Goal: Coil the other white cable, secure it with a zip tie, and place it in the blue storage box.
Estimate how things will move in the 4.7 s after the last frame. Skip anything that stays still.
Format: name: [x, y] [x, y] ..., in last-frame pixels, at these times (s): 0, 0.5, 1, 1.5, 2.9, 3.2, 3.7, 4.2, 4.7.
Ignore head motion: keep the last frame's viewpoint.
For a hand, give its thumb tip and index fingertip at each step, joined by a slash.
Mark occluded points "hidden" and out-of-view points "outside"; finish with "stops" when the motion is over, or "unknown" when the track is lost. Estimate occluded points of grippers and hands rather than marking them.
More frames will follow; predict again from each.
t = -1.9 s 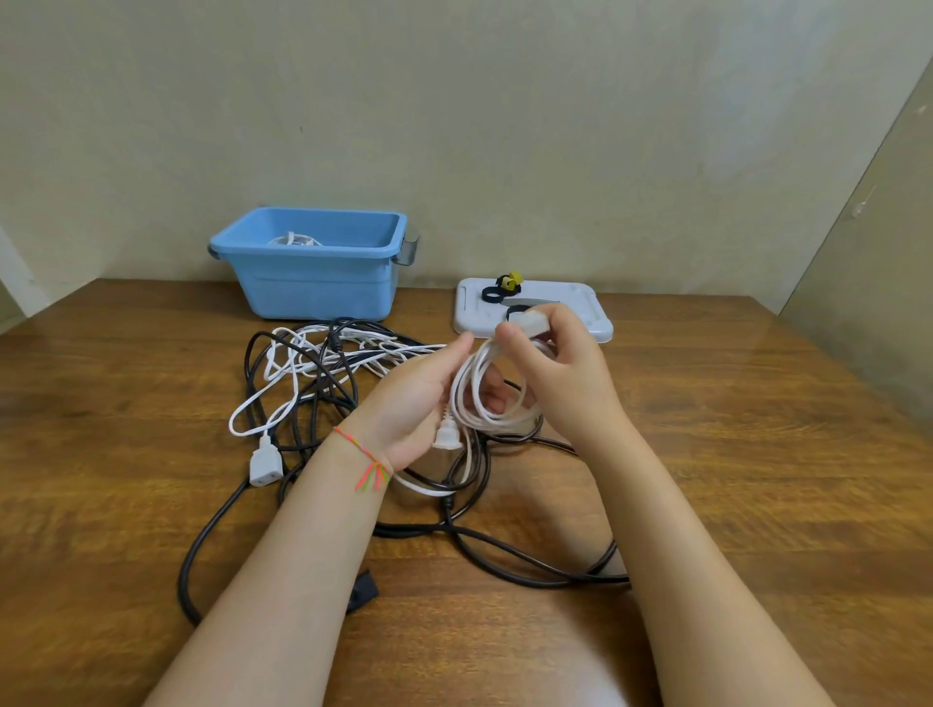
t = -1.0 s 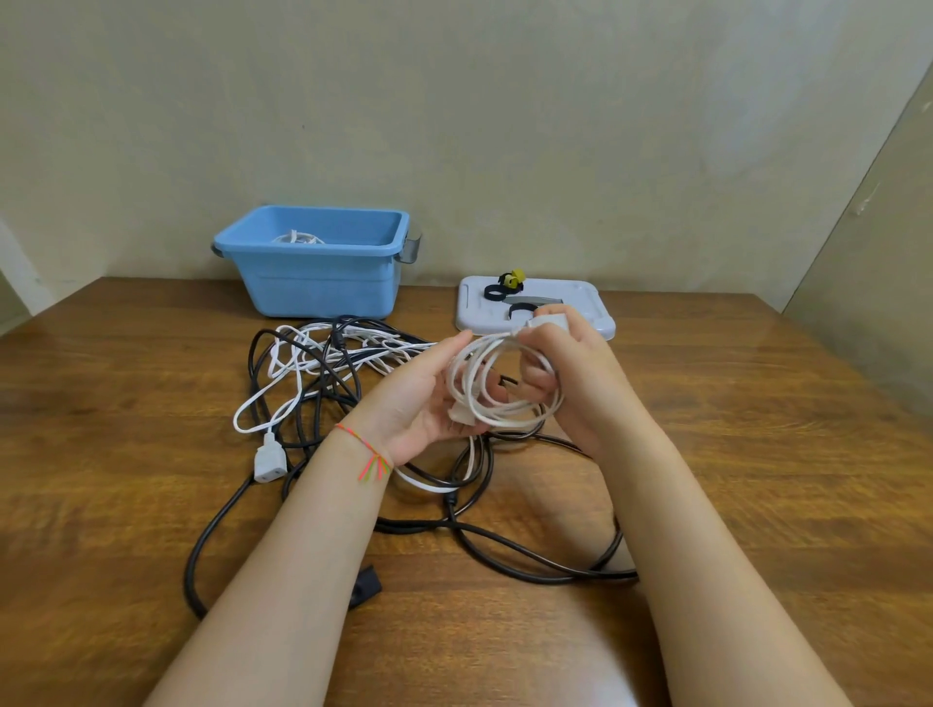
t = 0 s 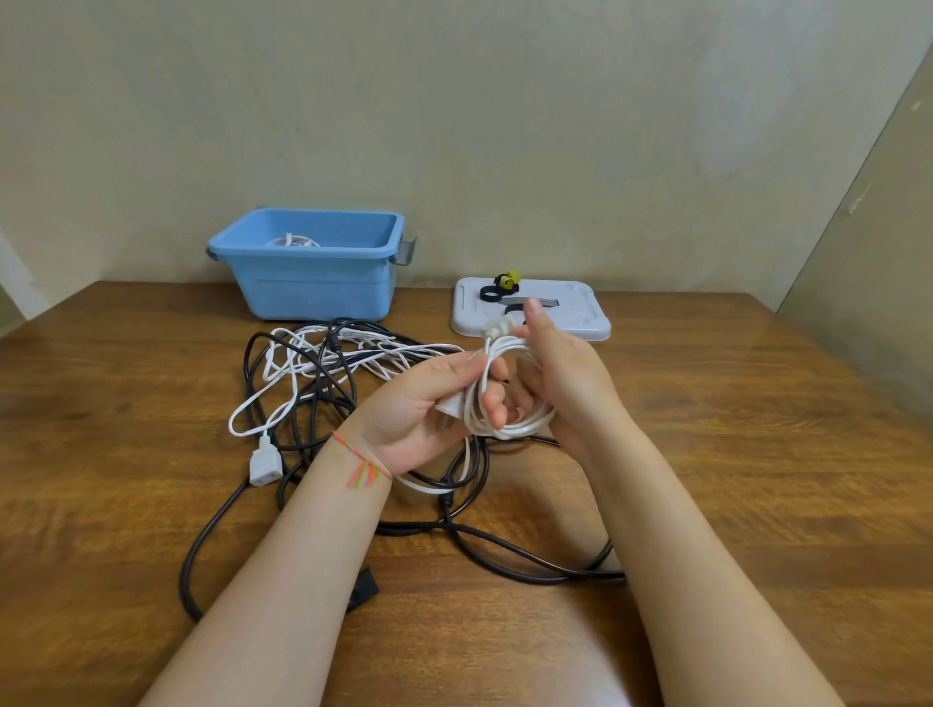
white cable with chunky plugs: [503, 388] [494, 423] [489, 365] [486, 368] [460, 429] [467, 436] [477, 423] [480, 426] [468, 421]
black velcro cable tie: [515, 308] [515, 308] [515, 308] [516, 311] [461, 413] [467, 398] [479, 368] [494, 380] [467, 384]
left hand: [491, 353]/[509, 381] [489, 349]/[476, 401] [472, 316]/[465, 321] [467, 333]/[460, 332] [454, 369]/[448, 374] [467, 371]/[462, 375] [471, 370]/[475, 376] [486, 384]/[484, 376] [453, 374]/[455, 372]
right hand: [522, 299]/[500, 359] [474, 339]/[468, 359] [537, 310]/[528, 322] [546, 333]/[520, 314] [487, 401]/[478, 393] [493, 378]/[484, 369] [489, 382]/[501, 372] [484, 386]/[514, 386] [495, 385]/[485, 365]

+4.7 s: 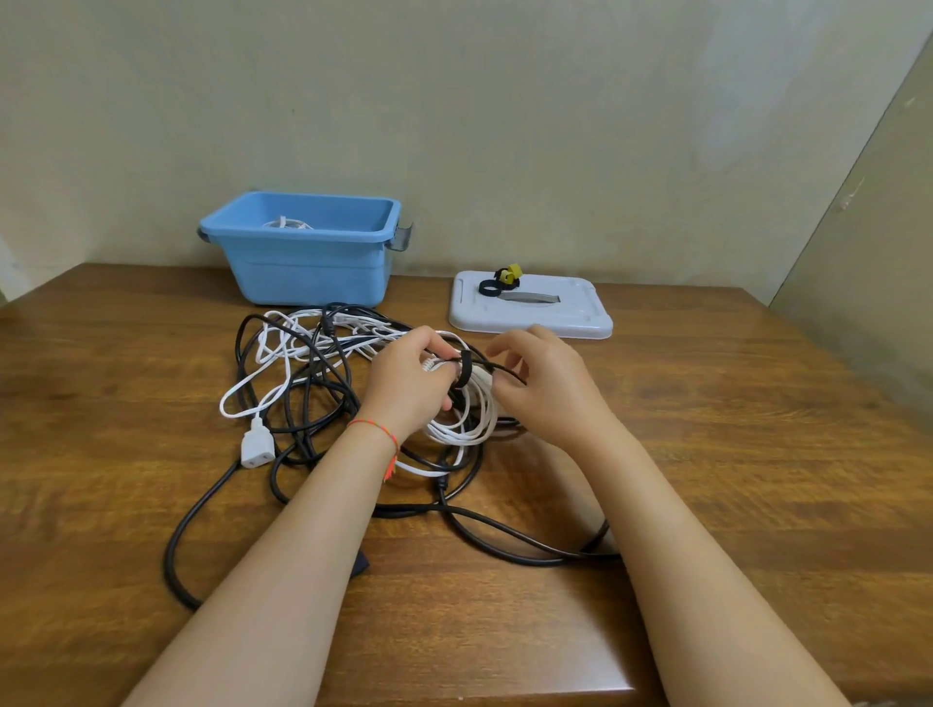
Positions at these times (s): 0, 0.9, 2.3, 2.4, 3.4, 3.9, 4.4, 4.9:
white cable with chunky plugs: [464, 405] [474, 420] [487, 415] [488, 415] [486, 415] [491, 416] [479, 415] [471, 412]
black velcro cable tie: [464, 369] [500, 346] [496, 343] [494, 345] [503, 351] [499, 377] [482, 392] [482, 361]
left hand: [450, 359]/[452, 357] [479, 361]/[484, 375] [480, 368]/[487, 366] [479, 370]/[486, 365] [487, 377]/[477, 349] [490, 377]/[478, 357] [479, 368]/[464, 356] [473, 365]/[449, 359]
right hand: [492, 370]/[482, 350] [512, 330]/[515, 328] [486, 370]/[489, 354] [486, 368]/[489, 357] [493, 363]/[505, 371] [495, 365]/[492, 376] [486, 361]/[476, 358] [480, 372]/[482, 347]

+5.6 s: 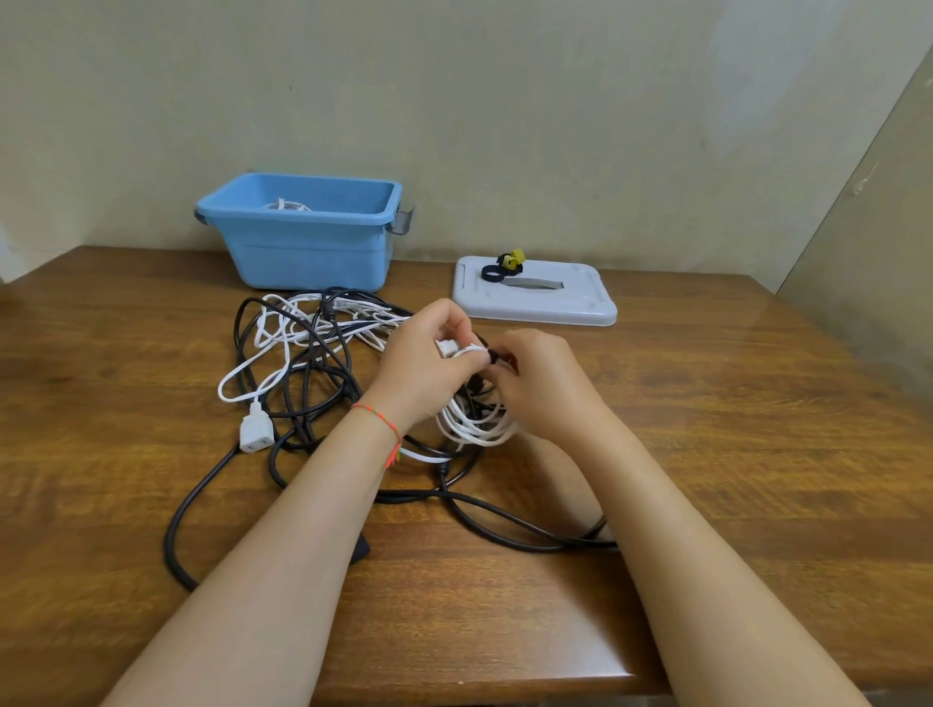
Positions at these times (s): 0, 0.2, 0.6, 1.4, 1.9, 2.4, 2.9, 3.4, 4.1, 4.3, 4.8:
white cable with chunky plugs: [474, 405] [486, 405] [493, 401] [470, 391] [478, 408] [507, 407] [502, 413] [496, 408] [486, 321] [501, 285] [432, 243]
black velcro cable tie: [488, 357] [499, 360] [511, 360] [482, 352] [496, 344] [511, 332] [507, 363] [501, 367] [492, 303] [498, 268] [428, 234]
left hand: [482, 356]/[469, 345] [492, 357]/[477, 345] [494, 357]/[498, 328] [462, 337]/[462, 328] [481, 353]/[492, 336] [505, 367]/[501, 328] [508, 373]/[499, 341] [499, 364]/[494, 350] [469, 264]/[488, 268] [450, 249]/[465, 253] [428, 245]/[424, 227]
right hand: [485, 362]/[480, 364] [488, 366]/[485, 373] [492, 355]/[480, 378] [484, 367]/[478, 356] [495, 342]/[501, 339] [507, 333]/[515, 347] [507, 336]/[503, 341] [503, 342]/[486, 366] [499, 295]/[477, 306] [480, 275]/[473, 290] [429, 228]/[425, 239]

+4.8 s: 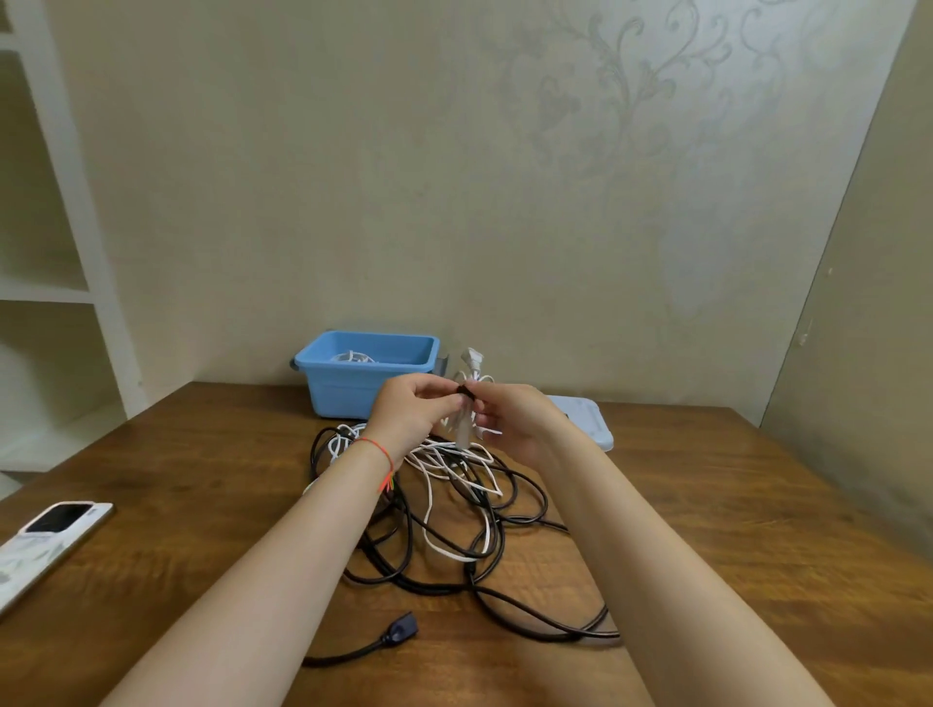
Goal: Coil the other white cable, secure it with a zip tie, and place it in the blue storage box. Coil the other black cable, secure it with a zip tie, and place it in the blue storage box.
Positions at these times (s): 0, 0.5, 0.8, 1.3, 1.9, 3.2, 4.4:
white cable with chunky plugs: [466, 396] [459, 400] [426, 369] [400, 337] [406, 353] stops
black velcro cable tie: [464, 391] [451, 385] [403, 362] [383, 341] hidden hidden hidden
long thin white cable: [445, 462] [445, 462] [445, 462] [445, 462] [445, 462] [465, 452] [426, 458]
left hand: [463, 397]/[461, 385] [456, 392]/[452, 376] [401, 364]/[398, 353] [379, 340]/[375, 333] [385, 342]/[392, 352] [480, 393]/[488, 399] [430, 486]/[435, 492]
right hand: [465, 387]/[462, 395] [457, 394]/[454, 396] [459, 357]/[460, 351] [421, 338]/[425, 339] [431, 340]/[432, 339] [543, 423]/[535, 413] [514, 439]/[516, 428]

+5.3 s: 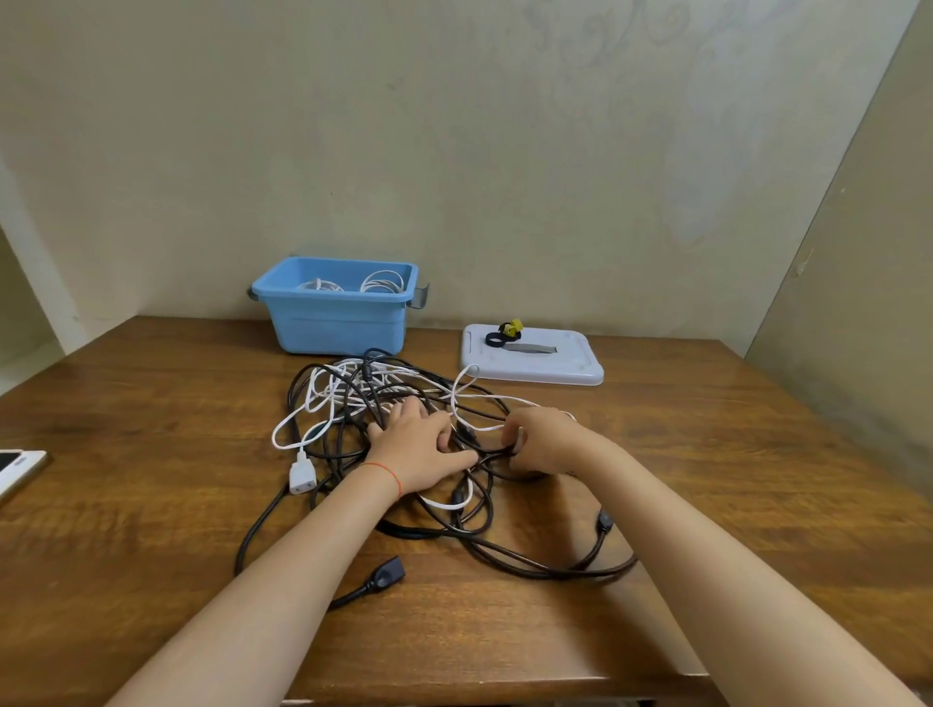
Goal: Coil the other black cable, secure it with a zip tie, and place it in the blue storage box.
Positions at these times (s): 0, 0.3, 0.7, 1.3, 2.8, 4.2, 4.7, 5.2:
black cable with USB plug: [518, 554] [518, 554] [501, 537] [459, 488] [503, 466] [476, 441] [458, 447] [488, 359]
long thin white cable: [408, 391] [410, 386] [411, 391] [386, 394] [325, 393] stops
black extension cable with socket: [335, 459] [335, 459] [335, 459] [392, 431] [380, 505] stops
left hand: [469, 450]/[443, 449] [462, 445]/[459, 435] [480, 440]/[461, 459] [382, 376]/[382, 361] [436, 416]/[430, 419] [499, 474]/[487, 464] [436, 386]/[433, 395] [440, 335]/[448, 338]
right hand: [517, 456]/[503, 443] [517, 434]/[511, 430] [521, 397]/[522, 391] [464, 466]/[463, 437] [589, 421]/[582, 406] [517, 463]/[504, 463] [493, 457]/[489, 461] [551, 332]/[558, 360]

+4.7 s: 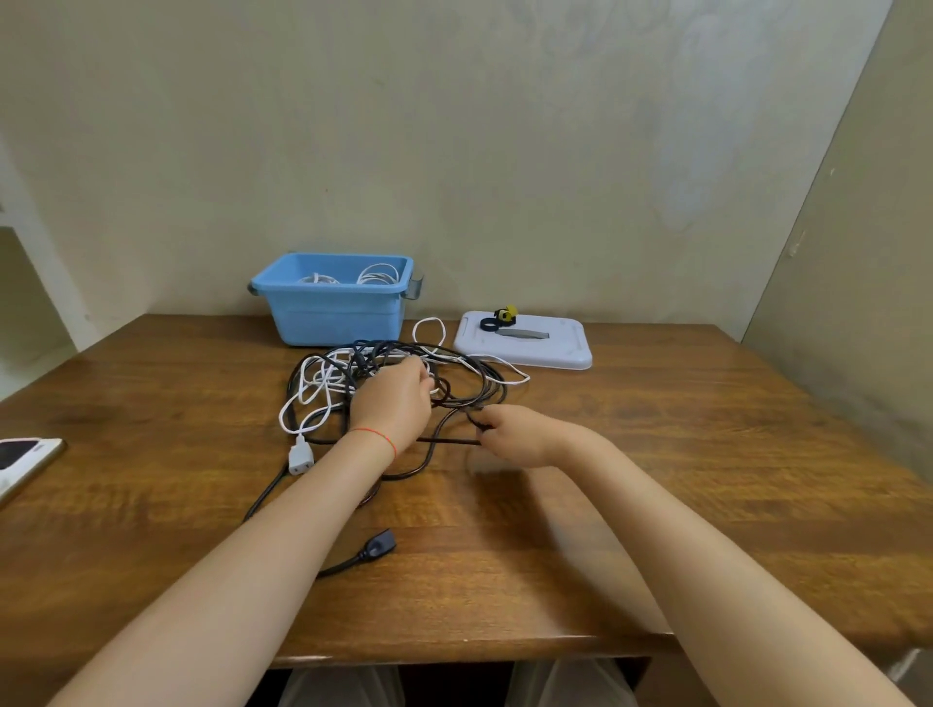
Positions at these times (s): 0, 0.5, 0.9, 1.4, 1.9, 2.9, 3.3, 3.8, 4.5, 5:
black cable with USB plug: [459, 437] [491, 347] [500, 335] [463, 379] [475, 321] [436, 386] [438, 379] [449, 364] [454, 393] [502, 308]
left hand: [427, 370]/[424, 379] [428, 320]/[435, 323] [472, 299]/[486, 328] [460, 316]/[461, 343] [463, 369]/[460, 341] [463, 319]/[447, 343] [423, 286]/[444, 342] [451, 297]/[469, 347] [457, 331]/[459, 354] [466, 329]/[477, 319]
right hand: [482, 436]/[479, 441] [528, 311]/[534, 338] [532, 309]/[528, 337] [466, 315]/[473, 358] [504, 315]/[510, 341] [462, 327]/[472, 324] [448, 325]/[445, 345] [480, 306]/[478, 335] [447, 345]/[449, 376] [551, 264]/[540, 318]

